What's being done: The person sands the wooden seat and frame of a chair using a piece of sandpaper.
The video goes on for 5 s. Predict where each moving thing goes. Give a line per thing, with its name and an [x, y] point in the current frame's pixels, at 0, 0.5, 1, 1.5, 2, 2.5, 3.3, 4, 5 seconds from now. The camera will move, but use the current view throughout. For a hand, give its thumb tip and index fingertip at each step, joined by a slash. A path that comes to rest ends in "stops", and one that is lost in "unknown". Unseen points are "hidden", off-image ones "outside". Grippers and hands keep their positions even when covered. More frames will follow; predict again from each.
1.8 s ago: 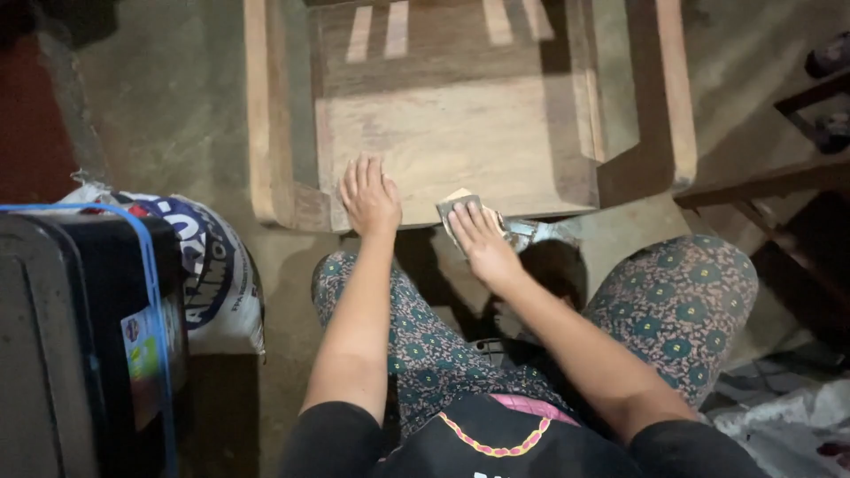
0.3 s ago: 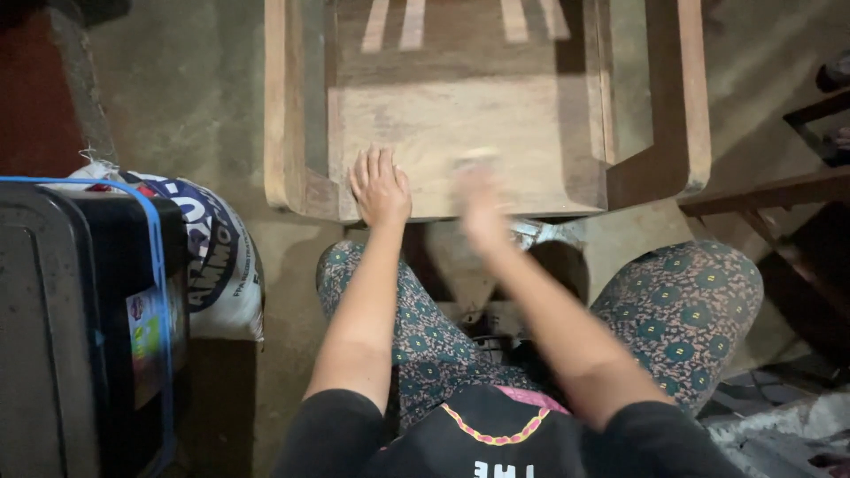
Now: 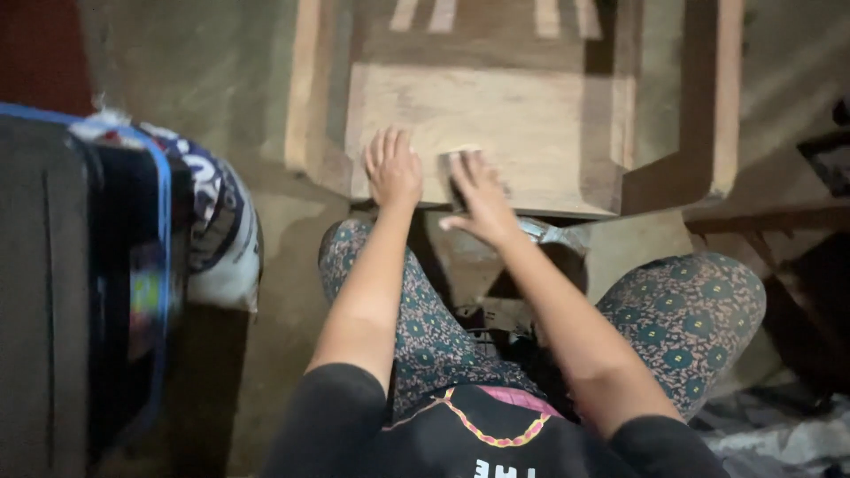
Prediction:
folded piece of sandpaper: [465, 173] [491, 179] [491, 173] [482, 164] [376, 121] [380, 105] [522, 173] [412, 166] [449, 144]
left hand: [413, 153]/[406, 131] [423, 151]/[409, 131] [514, 219]/[506, 165] [496, 182]/[498, 154] [414, 139]/[395, 118] [407, 125]/[405, 101] [521, 194]/[518, 173] [439, 195]/[438, 178] [472, 172]/[464, 149]
right hand: [440, 230]/[448, 158] [539, 167]/[559, 136] [544, 170]/[563, 139] [548, 165]/[572, 136] [550, 164]/[573, 138] [557, 166]/[575, 137] [558, 165]/[577, 137] [558, 165]/[578, 135] [564, 170]/[581, 137]

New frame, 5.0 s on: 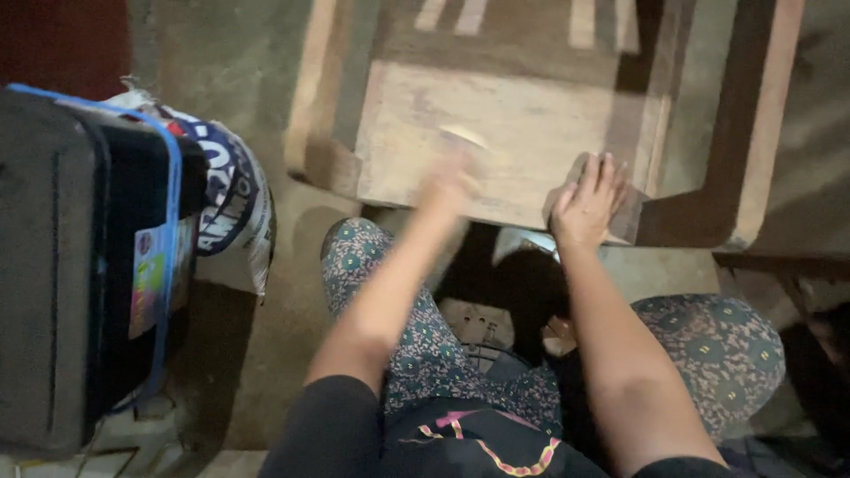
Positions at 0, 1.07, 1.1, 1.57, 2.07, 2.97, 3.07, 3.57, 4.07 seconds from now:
folded piece of sandpaper: [460, 147] [488, 84] [455, 71] [560, 96] [562, 115] [492, 135] [518, 175] [526, 194] [524, 197]
left hand: [479, 179]/[474, 154] [498, 117]/[488, 112] [465, 94]/[454, 91] [534, 122]/[557, 103] [544, 141]/[566, 112] [486, 162]/[501, 151] [502, 195]/[517, 171] [522, 221]/[530, 193] [514, 222]/[525, 193]

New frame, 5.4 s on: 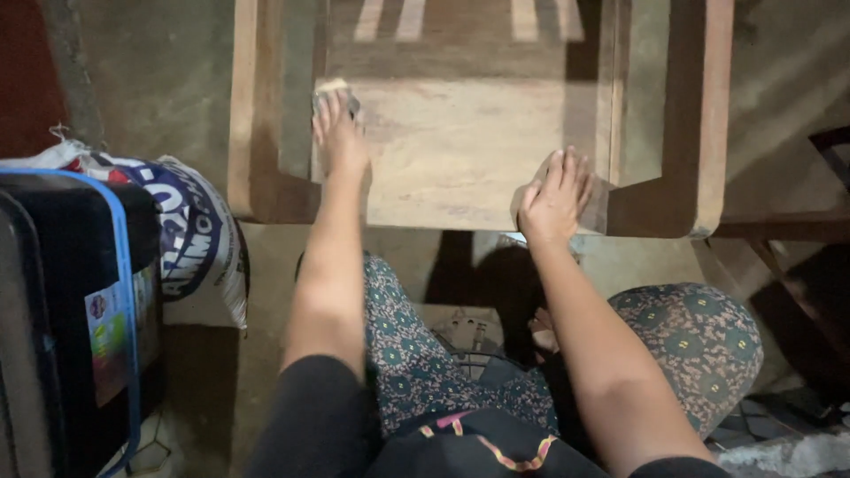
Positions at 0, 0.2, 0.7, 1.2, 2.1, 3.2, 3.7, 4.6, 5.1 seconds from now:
folded piece of sandpaper: [333, 101] [513, 128] [473, 114] [485, 135] [443, 160] [427, 158] [510, 128] [534, 125] [473, 52]
left hand: [368, 138]/[343, 99] [513, 163]/[515, 128] [470, 146]/[472, 117] [491, 162]/[488, 142] [440, 180]/[453, 167] [437, 174]/[437, 164] [505, 155]/[504, 168] [479, 136]/[475, 117] [476, 92]/[471, 72]
right hand: [536, 185]/[559, 152] [537, 185]/[559, 150] [535, 183]/[557, 151] [549, 152]/[540, 117] [677, 134]/[638, 101] [663, 137]/[630, 98] [646, 106]/[618, 76] [599, 89]/[621, 35] [540, 140]/[570, 106]

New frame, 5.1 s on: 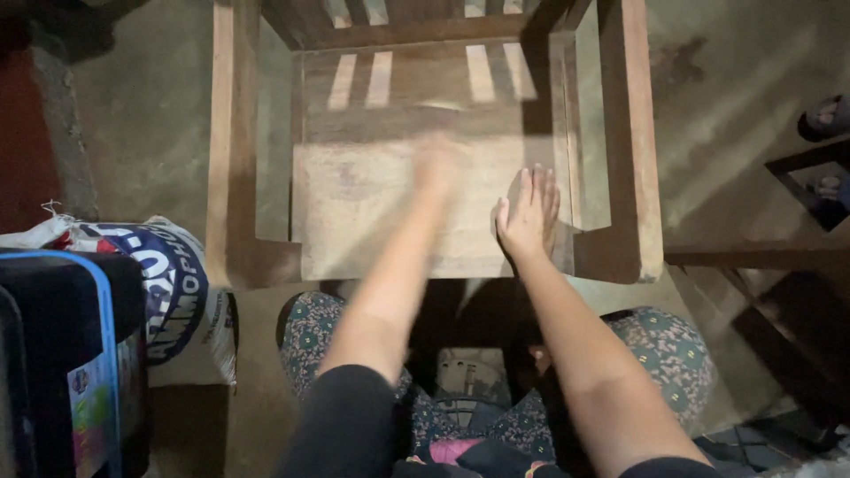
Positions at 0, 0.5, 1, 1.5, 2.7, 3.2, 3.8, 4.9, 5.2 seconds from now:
folded piece of sandpaper: [437, 121] [405, 107] [381, 107] [394, 108] [445, 83] [439, 123] [471, 214] [472, 254] [325, 200]
left hand: [443, 155]/[438, 137] [426, 149]/[416, 137] [405, 145]/[401, 147] [418, 144]/[406, 149] [439, 116]/[444, 103] [434, 164]/[440, 147] [446, 209]/[447, 191] [453, 254]/[452, 242] [358, 212]/[345, 192]
right hand: [501, 201]/[525, 170] [498, 203]/[522, 171] [505, 201]/[527, 173] [497, 174]/[519, 143] [499, 170]/[524, 137] [496, 170]/[520, 137] [500, 172]/[520, 140] [500, 174]/[519, 141] [491, 180]/[510, 138]

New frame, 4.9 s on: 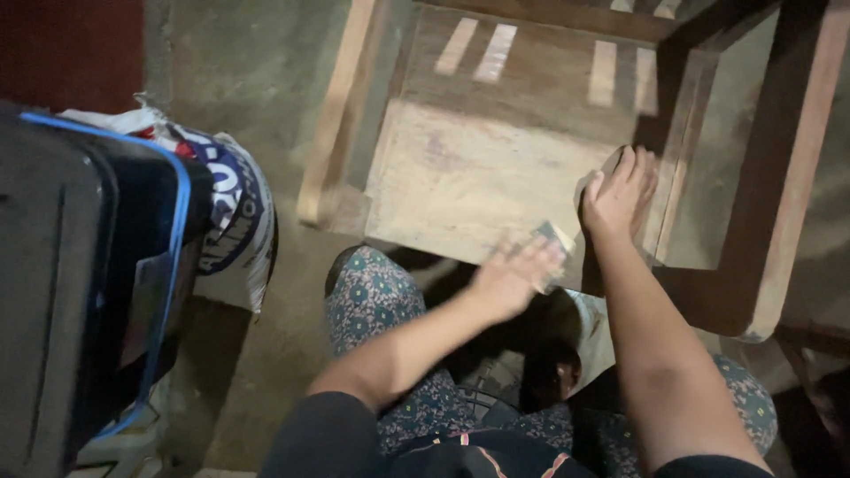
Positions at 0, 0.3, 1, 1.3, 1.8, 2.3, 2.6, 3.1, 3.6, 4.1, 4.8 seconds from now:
folded piece of sandpaper: [549, 250] [408, 154] [568, 233] [425, 196] [501, 219] [568, 248] [406, 204] [417, 187] [563, 230] [612, 264] [594, 248]
left hand: [529, 243]/[530, 231] [438, 175]/[429, 152] [540, 246]/[563, 237] [449, 223]/[442, 203] [506, 267]/[475, 219] [569, 288]/[566, 273] [450, 220]/[438, 196] [442, 217]/[431, 188] [548, 260]/[554, 235] [595, 291]/[614, 261] [580, 278]/[589, 243]
right hand: [596, 175]/[628, 145] [586, 179]/[623, 140] [619, 237]/[619, 204] [617, 258]/[612, 233] [607, 260]/[607, 239] [608, 254]/[607, 236] [609, 252]/[609, 233] [640, 248]/[638, 223] [655, 245]/[655, 221] [697, 218]/[724, 156] [694, 219]/[705, 183]

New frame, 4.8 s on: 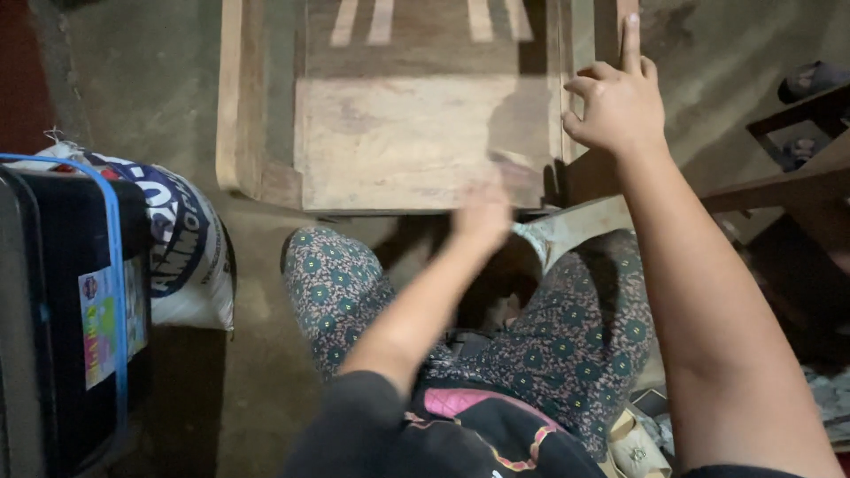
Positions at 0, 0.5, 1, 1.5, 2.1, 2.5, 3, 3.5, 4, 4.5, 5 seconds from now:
folded piece of sandpaper: [509, 174] [538, 198] [483, 173] [387, 162] [381, 141] [357, 127] [448, 141] [522, 188] [373, 142] [375, 160] [468, 187]
wooden armchair: [429, 80] [429, 80] [429, 80] [429, 80] [429, 80] [429, 80] [429, 80] [429, 80] [423, 80] [443, 108] [443, 108]
left hand: [504, 204]/[503, 170] [536, 195]/[544, 200] [477, 189]/[483, 187] [407, 172]/[408, 167] [404, 161]/[398, 143] [376, 155]/[365, 133] [449, 168]/[459, 162] [509, 204]/[515, 194] [399, 167]/[383, 132] [391, 189]/[383, 154] [461, 201]/[470, 182]
right hand: [565, 113]/[567, 81] [564, 114]/[569, 84] [560, 114]/[566, 82] [560, 115]/[558, 91] [555, 117]/[561, 87] [555, 114]/[560, 84] [559, 115]/[565, 83] [565, 113]/[559, 75] [598, 93]/[641, 30] [581, 165]/[634, 120] [501, 190]/[517, 164]

